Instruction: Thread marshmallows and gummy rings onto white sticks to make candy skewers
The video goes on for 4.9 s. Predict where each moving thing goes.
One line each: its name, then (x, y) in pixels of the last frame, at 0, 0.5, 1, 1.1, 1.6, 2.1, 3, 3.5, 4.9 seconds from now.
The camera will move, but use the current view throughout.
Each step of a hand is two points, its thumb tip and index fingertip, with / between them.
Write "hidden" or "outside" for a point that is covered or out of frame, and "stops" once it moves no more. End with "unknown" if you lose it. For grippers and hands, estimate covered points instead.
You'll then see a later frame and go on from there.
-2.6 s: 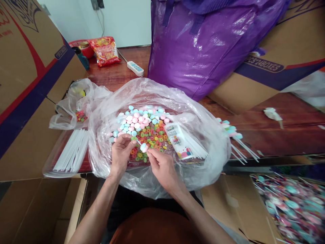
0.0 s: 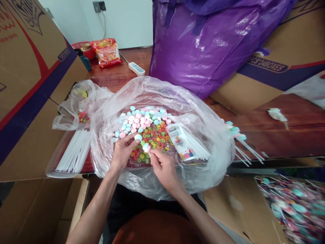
white stick with marshmallows and green gummy rings: (147, 148) (146, 150) (144, 150) (145, 148) (161, 147) (160, 147) (152, 149) (150, 151) (153, 148)
blue and white marshmallow: (138, 138) (140, 142) (141, 145) (143, 146) (157, 141) (156, 141) (146, 143) (145, 146) (149, 142)
left hand: (141, 141)/(139, 134) (139, 145)/(141, 140) (140, 146)/(143, 142) (143, 147)/(147, 144) (143, 137)/(148, 134) (148, 135)/(152, 133) (143, 138)/(140, 138) (143, 141)/(138, 136) (144, 131)/(148, 130)
right hand: (151, 153)/(149, 160) (150, 154)/(150, 163) (148, 153)/(146, 160) (147, 152)/(145, 160) (164, 153)/(161, 157) (163, 153)/(160, 157) (156, 153)/(152, 157) (155, 154)/(152, 162) (156, 152)/(155, 160)

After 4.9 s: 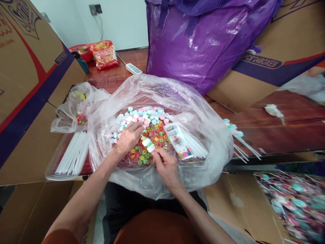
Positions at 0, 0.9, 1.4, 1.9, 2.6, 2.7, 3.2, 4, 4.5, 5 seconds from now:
white stick with marshmallows and green gummy rings: (151, 148) (147, 150) (147, 149) (147, 148) (173, 144) (205, 139) (250, 133) (249, 136) stops
white stick with marshmallows and red gummy rings: hidden hidden hidden hidden hidden hidden hidden hidden (190, 138) (152, 149)
blue and white marshmallow: (146, 142) (143, 144) (143, 144) (145, 144) (165, 140) (197, 135) hidden hidden hidden hidden
blue and white marshmallow: hidden (136, 137) (137, 136) (142, 138) (165, 135) (196, 129) (248, 125) stops
left hand: (141, 131)/(146, 130) (136, 137)/(137, 132) (137, 138)/(138, 132) (141, 140)/(143, 136) (137, 139)/(136, 131) (131, 138)/(131, 133) (129, 141)/(131, 138) (135, 142)/(137, 139) (133, 141)/(138, 135) (137, 139)/(136, 135)
right hand: (154, 152)/(153, 159) (151, 153)/(150, 161) (151, 152)/(150, 160) (151, 152)/(149, 158) (177, 151)/(170, 155) (205, 149)/(198, 152) (254, 137)/(253, 136) (192, 137)/(190, 142) (198, 142)/(194, 143) (163, 156)/(155, 150)

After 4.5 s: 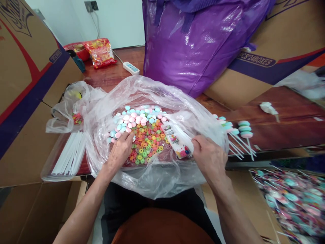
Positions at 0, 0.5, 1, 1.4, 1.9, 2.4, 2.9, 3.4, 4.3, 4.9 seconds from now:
white stick with marshmallows and red gummy rings: (187, 136) (149, 148) (140, 148) (144, 146) (149, 146) (142, 147) (141, 150) (146, 147) (145, 145) (143, 148)
blue and white marshmallow: hidden (131, 137) (134, 139) (143, 145) (149, 146) (142, 147) (141, 150) (146, 147) (145, 145) (143, 148)
left hand: (130, 140)/(136, 134) (134, 138)/(133, 134) (133, 142)/(134, 136) (138, 146)/(143, 140) (137, 138)/(138, 138) (136, 139)/(132, 137) (138, 146)/(133, 142) (125, 134)/(131, 128) (130, 132)/(129, 135) (132, 137)/(132, 134)
right hand: (194, 140)/(191, 142) (160, 155)/(151, 149) (148, 156)/(137, 148) (149, 152)/(141, 148) (155, 153)/(148, 148) (151, 156)/(141, 149) (148, 155)/(143, 159) (151, 150)/(147, 154) stops

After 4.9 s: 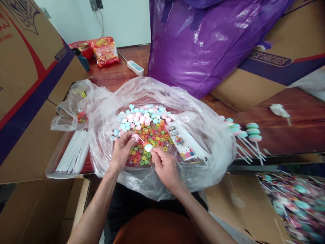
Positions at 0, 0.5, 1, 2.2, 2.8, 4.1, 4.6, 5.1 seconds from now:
white stick with marshmallows and red gummy rings: (148, 148) (147, 148) (145, 147) (156, 146) (151, 148) (144, 154) (142, 155) (140, 154)
blue and white marshmallow: (148, 148) (147, 148) (145, 147) (157, 147) (152, 149) (145, 155) (143, 156) (141, 155)
pink marshmallow: (135, 138) (136, 137) (140, 140) (152, 141) (147, 143) (139, 150) (137, 151) (136, 148)
left hand: (136, 137)/(137, 134) (136, 137)/(136, 132) (139, 142)/(141, 137) (136, 139)/(139, 138) (138, 141)/(138, 137) (135, 145)/(134, 144) (134, 146)/(135, 147) (132, 142)/(139, 145)
right hand: (153, 152)/(150, 156) (152, 152)/(148, 156) (150, 152)/(146, 156) (162, 150)/(158, 154) (157, 153)/(154, 157) (152, 157)/(149, 164) (149, 158)/(146, 165) (148, 160)/(144, 165)

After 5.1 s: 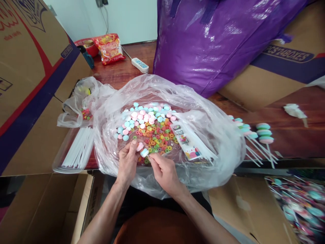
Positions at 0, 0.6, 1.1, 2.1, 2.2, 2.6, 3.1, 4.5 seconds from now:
white stick with marshmallows and red gummy rings: (144, 152) (149, 146) (148, 148) (143, 153) (143, 153) (140, 155) (139, 155) (198, 137)
blue and white marshmallow: (145, 153) (151, 148) (150, 149) (146, 152) (146, 153) (144, 154) (142, 155) (191, 142)
pink marshmallow: (140, 146) (145, 142) (144, 142) (139, 146) (139, 147) (137, 148) (136, 149) (185, 134)
blue and white marshmallow: hidden hidden hidden (125, 140) (126, 140) (126, 139) (128, 142) (178, 128)
left hand: (137, 140)/(143, 143) (124, 136)/(128, 132) (123, 139)/(125, 130) (127, 138)/(128, 138) (127, 139)/(128, 138) (127, 142)/(127, 136) (129, 144)/(128, 139) (132, 142)/(128, 132)
right hand: (152, 158)/(148, 163) (157, 152)/(153, 157) (156, 153)/(152, 157) unknown

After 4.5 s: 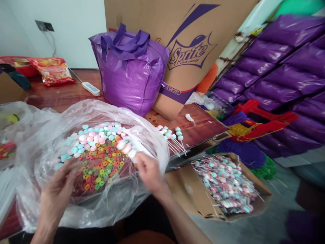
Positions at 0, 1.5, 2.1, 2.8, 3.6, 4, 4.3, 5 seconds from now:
white stick with marshmallows and red gummy rings: (129, 150) (171, 137) stops
white stick: hidden hidden (122, 155) (96, 172) (96, 158) (101, 157) (101, 157) (91, 173)
pink marshmallow: hidden hidden hidden hidden hidden (92, 167) (91, 167) (78, 165)
left hand: (76, 170)/(74, 160) (76, 167)/(73, 164) (73, 153)/(77, 149) (77, 161)/(79, 157) (90, 164)/(89, 160) (89, 166)/(95, 162) (90, 170)/(93, 162) (79, 167)/(80, 160)
right hand: (139, 158)/(134, 162) (147, 148)/(146, 150) (130, 162)/(127, 159) (108, 176)/(104, 181) (98, 165)/(97, 168) (92, 167)/(94, 168) (95, 167)/(95, 170) (101, 179)/(89, 175)

